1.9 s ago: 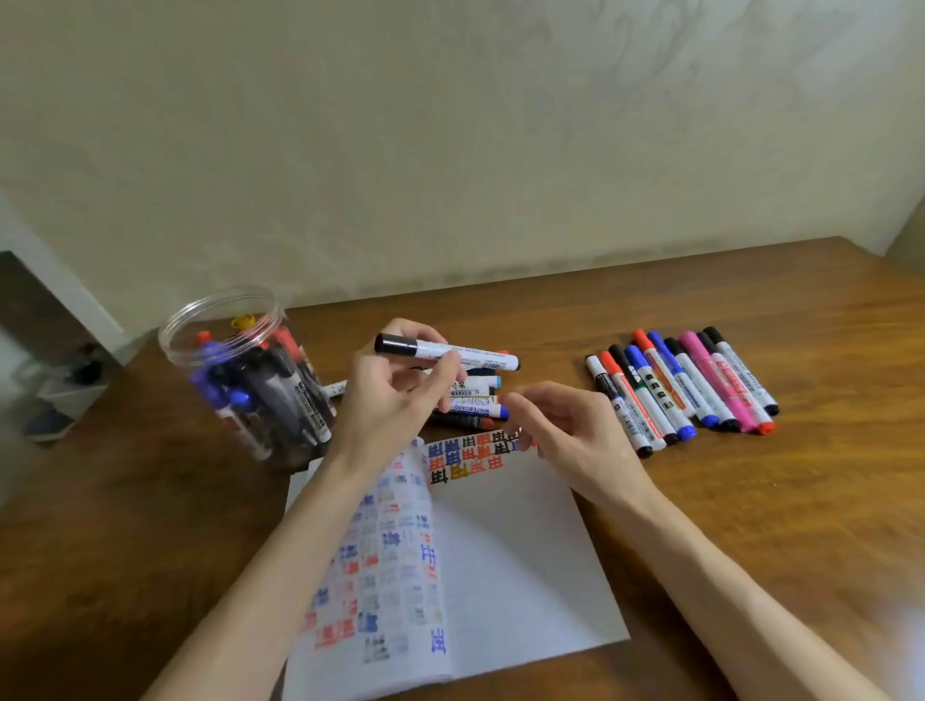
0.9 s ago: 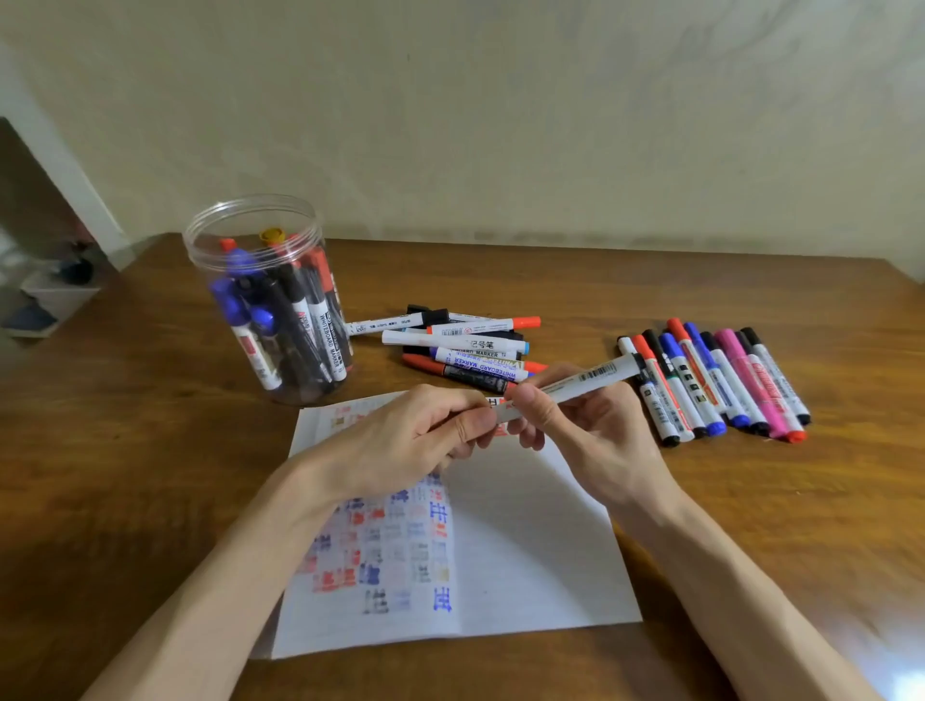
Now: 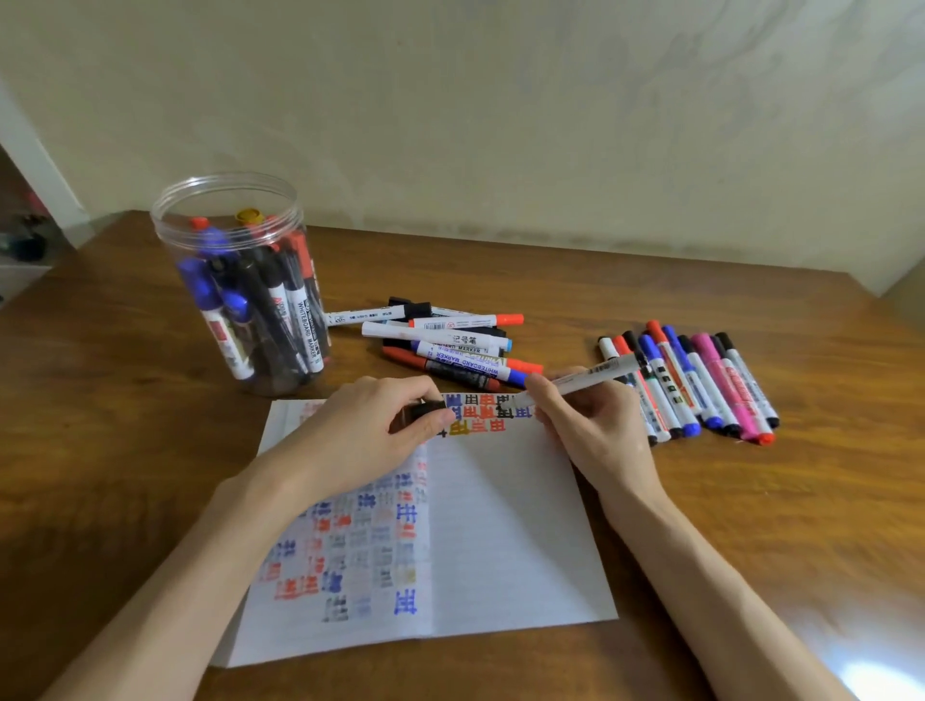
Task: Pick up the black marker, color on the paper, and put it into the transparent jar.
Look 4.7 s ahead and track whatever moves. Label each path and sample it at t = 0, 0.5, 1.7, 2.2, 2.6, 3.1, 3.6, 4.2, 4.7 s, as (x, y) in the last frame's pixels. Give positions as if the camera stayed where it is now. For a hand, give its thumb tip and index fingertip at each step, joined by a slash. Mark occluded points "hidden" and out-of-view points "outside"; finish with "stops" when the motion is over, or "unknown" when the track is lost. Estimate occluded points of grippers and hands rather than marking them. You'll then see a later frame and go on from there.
white marker with black cap: (572, 383) (579, 378) (574, 381) (581, 378) (575, 379) (580, 378) (587, 377) (596, 371) (568, 374)
left hand: (457, 414)/(454, 422) (457, 413)/(454, 413) (459, 415)/(451, 416) (456, 415)/(451, 416) (455, 415)/(450, 417) (455, 414)/(450, 416) (455, 414)/(450, 415) (453, 395)/(461, 374) (456, 417)/(472, 384)
right hand: (532, 375)/(531, 396) (536, 391)/(533, 401) (532, 395)/(531, 405) (537, 390)/(538, 397) (528, 389)/(531, 398) (538, 391)/(537, 400) (542, 393)/(540, 398) (551, 376)/(550, 379) (525, 378)/(525, 381)

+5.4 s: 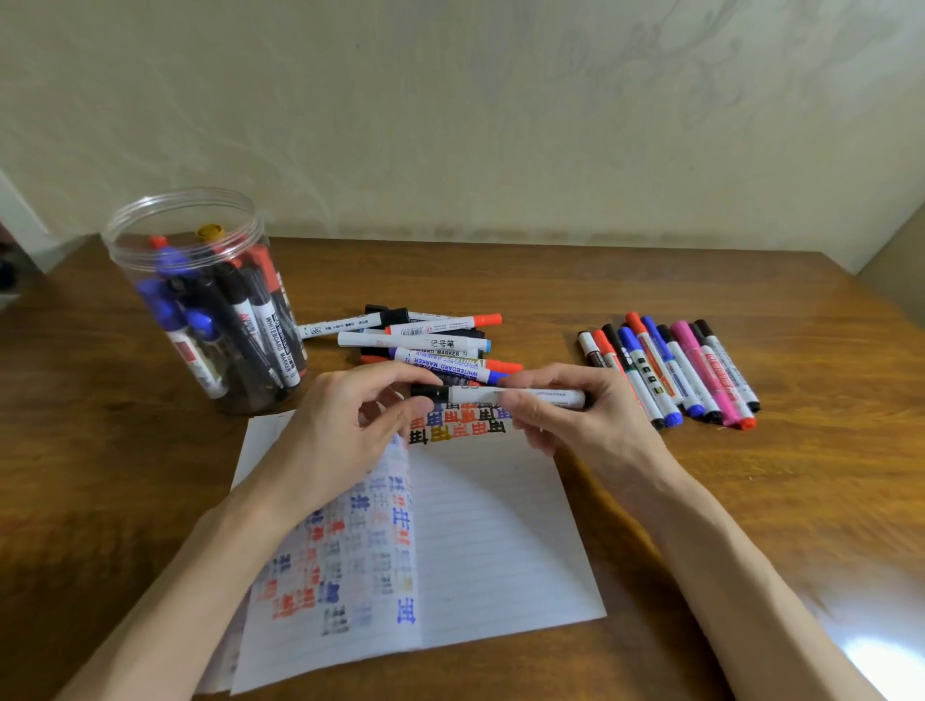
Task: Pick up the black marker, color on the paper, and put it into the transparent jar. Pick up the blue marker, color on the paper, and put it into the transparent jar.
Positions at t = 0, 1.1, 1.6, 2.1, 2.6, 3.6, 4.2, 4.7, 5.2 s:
white marker with black cap: (500, 396) (456, 431) (439, 366) (10, 40) (136, 190) hidden hidden hidden hidden
white marker with blue cap: (447, 366) (447, 366) (447, 366) (447, 366) (447, 366) (447, 366) (454, 370) (479, 375) (532, 368)
left hand: (428, 406)/(443, 373) (404, 337)/(464, 353) (429, 357)/(420, 341) outside (131, 169)/(84, 104) (184, 222)/(165, 199) (442, 374)/(440, 345) (483, 375)/(476, 353) (481, 394)/(486, 388)
right hand: (508, 399)/(506, 399) (451, 442)/(451, 428) (468, 415)/(478, 341) (372, 512)/(360, 471) (373, 514)/(364, 476) (381, 507)/(372, 471) (516, 403)/(500, 377) (490, 395)/(494, 366) (512, 358)/(506, 400)

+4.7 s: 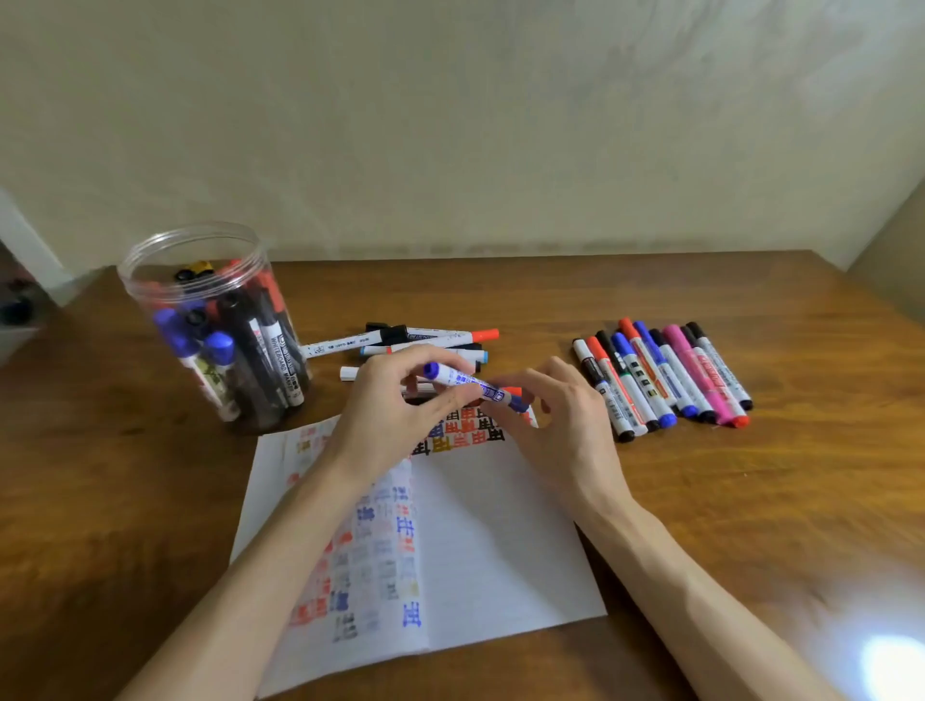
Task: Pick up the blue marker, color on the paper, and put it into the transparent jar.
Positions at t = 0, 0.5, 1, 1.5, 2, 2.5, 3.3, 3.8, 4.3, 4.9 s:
white marker with blue cap: (476, 386) (525, 377) (599, 343) (574, 377) (565, 379) (568, 380) (565, 382) (568, 382) stops
left hand: (479, 386)/(472, 364) (479, 404)/(484, 397) (439, 390)/(450, 414) (448, 398)/(459, 405) (450, 397)/(457, 404) (451, 399)/(458, 397) stops
right hand: (488, 404)/(491, 376) (506, 368)/(503, 408) (570, 339)/(557, 374) (530, 381)/(536, 397) (524, 398)/(526, 406) (526, 396)/(528, 406) (522, 408)/(528, 412) (527, 397)/(531, 407) stops

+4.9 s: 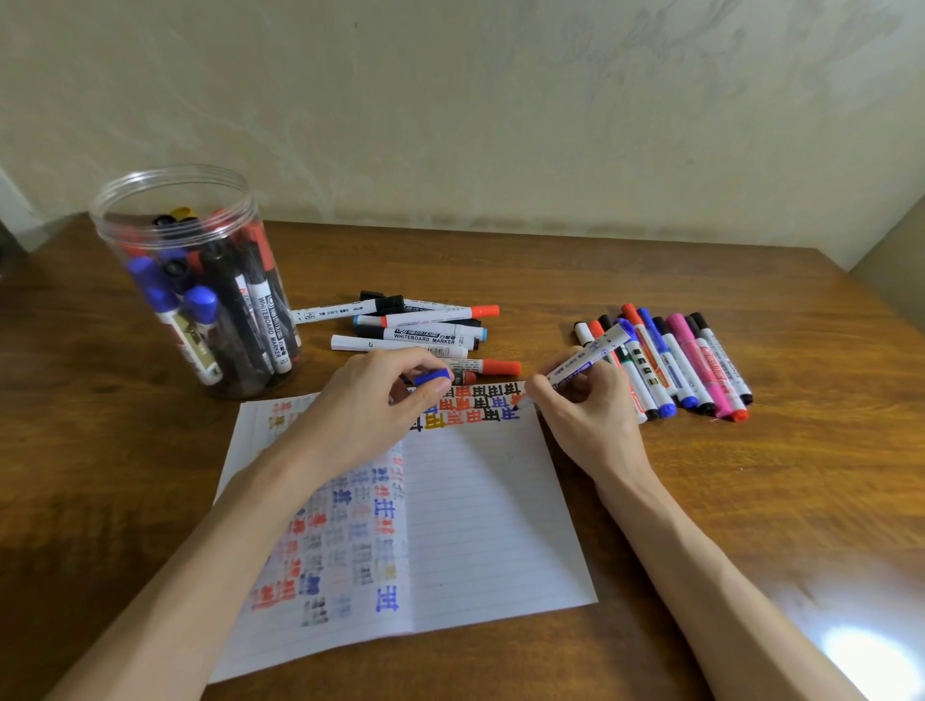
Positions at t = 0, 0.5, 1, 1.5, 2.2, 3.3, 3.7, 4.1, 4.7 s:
white marker with blue cap: (577, 363) (572, 362) (575, 354) (541, 365) (504, 379) (464, 332) (337, 224) (179, 105) (85, 114)
left hand: (450, 377)/(457, 370) (450, 378)/(459, 374) (463, 392)/(456, 376) (469, 399)/(465, 376) (456, 379)/(454, 365) (419, 317)/(420, 309) (285, 194)/(288, 173) (86, 23)/outside (18, 53)/outside
right hand: (533, 381)/(533, 389) (529, 383)/(532, 395) (522, 360)/(524, 366) (503, 372)/(501, 373) (512, 394)/(509, 374) (476, 380)/(496, 319) (388, 483)/(381, 471) (365, 505)/(367, 479) (362, 506)/(366, 487)

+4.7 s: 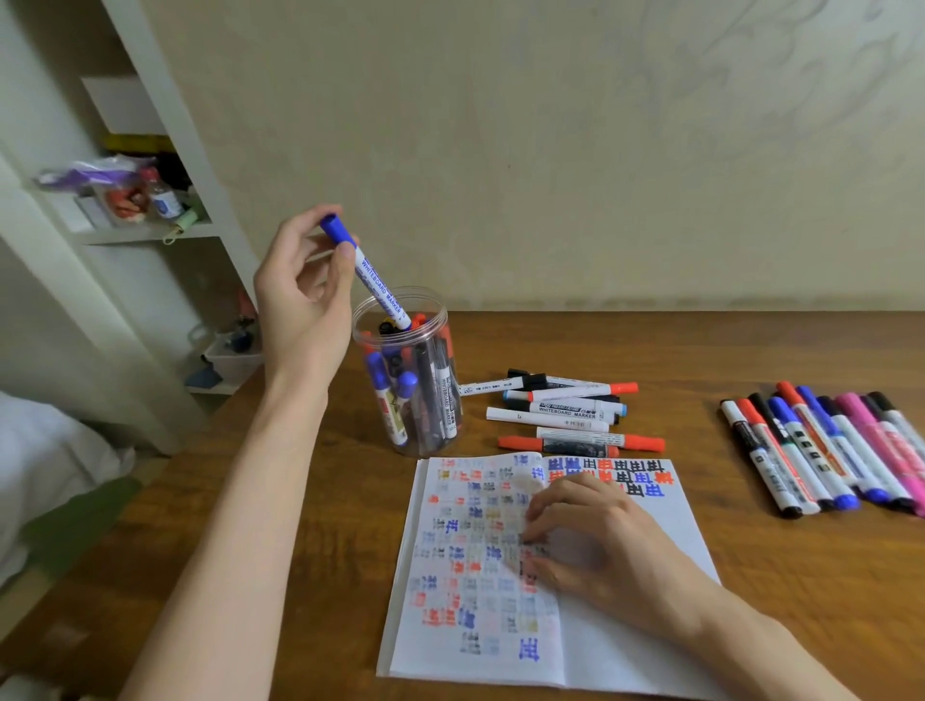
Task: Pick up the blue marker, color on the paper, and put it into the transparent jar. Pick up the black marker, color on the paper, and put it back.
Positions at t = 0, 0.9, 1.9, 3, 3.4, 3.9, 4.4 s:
white marker with blue cap: (367, 273) (351, 293) hidden hidden hidden hidden hidden
black marker with red cap: (558, 447) (558, 447) (558, 447) (558, 447) (576, 429) (659, 432) (759, 433)
left hand: (344, 247)/(339, 214) (340, 270)/(318, 243) (437, 355)/(384, 340) (570, 447)/(559, 422) (569, 437)/(568, 419) (614, 446)/(608, 424) (582, 436)/(585, 430)
right hand: (525, 559)/(525, 544) (525, 561)/(525, 541) (527, 562)/(526, 539) (653, 468)/(635, 432) (639, 449)/(644, 435) (668, 418)/(652, 447) (740, 415)/(728, 436)

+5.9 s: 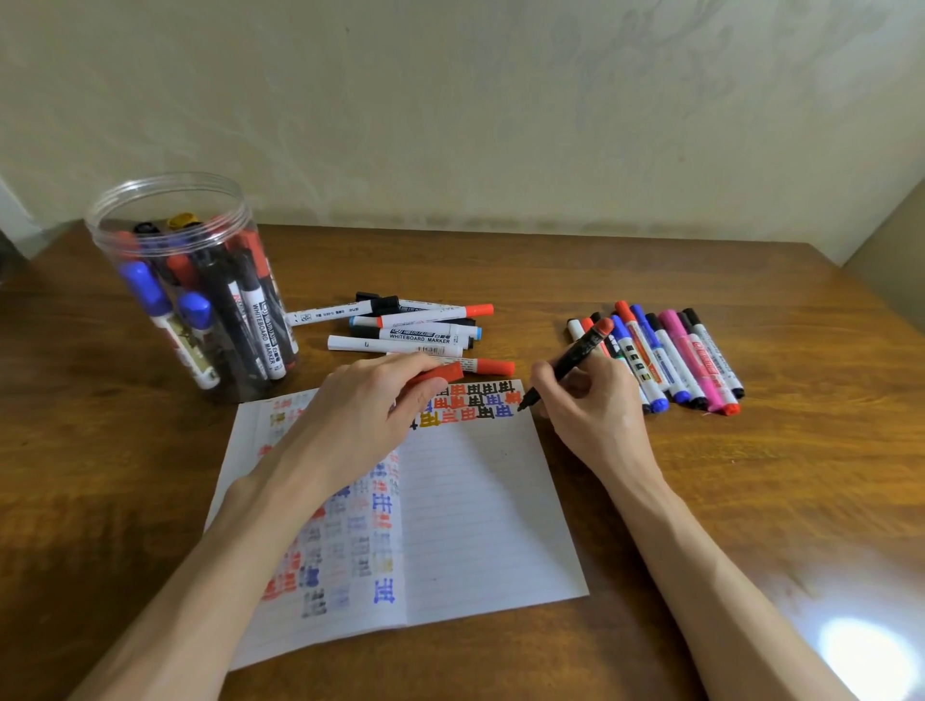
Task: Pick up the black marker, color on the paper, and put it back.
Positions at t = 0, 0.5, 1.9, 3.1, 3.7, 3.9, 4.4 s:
black marker with red cap: (565, 364) (574, 360) (571, 361) (495, 369) (480, 380) (482, 383) (550, 360)
left hand: (444, 381)/(452, 348) (448, 385)/(458, 350) (449, 394)/(455, 355) (447, 386)/(454, 360) (442, 379)/(452, 358) (440, 378)/(454, 359) (407, 362)/(406, 319)
right hand: (539, 360)/(540, 386) (547, 355)/(548, 378) (545, 356)/(546, 377) (509, 361)/(484, 360) (493, 386)/(489, 378) (485, 391)/(488, 384) (546, 364)/(562, 363)

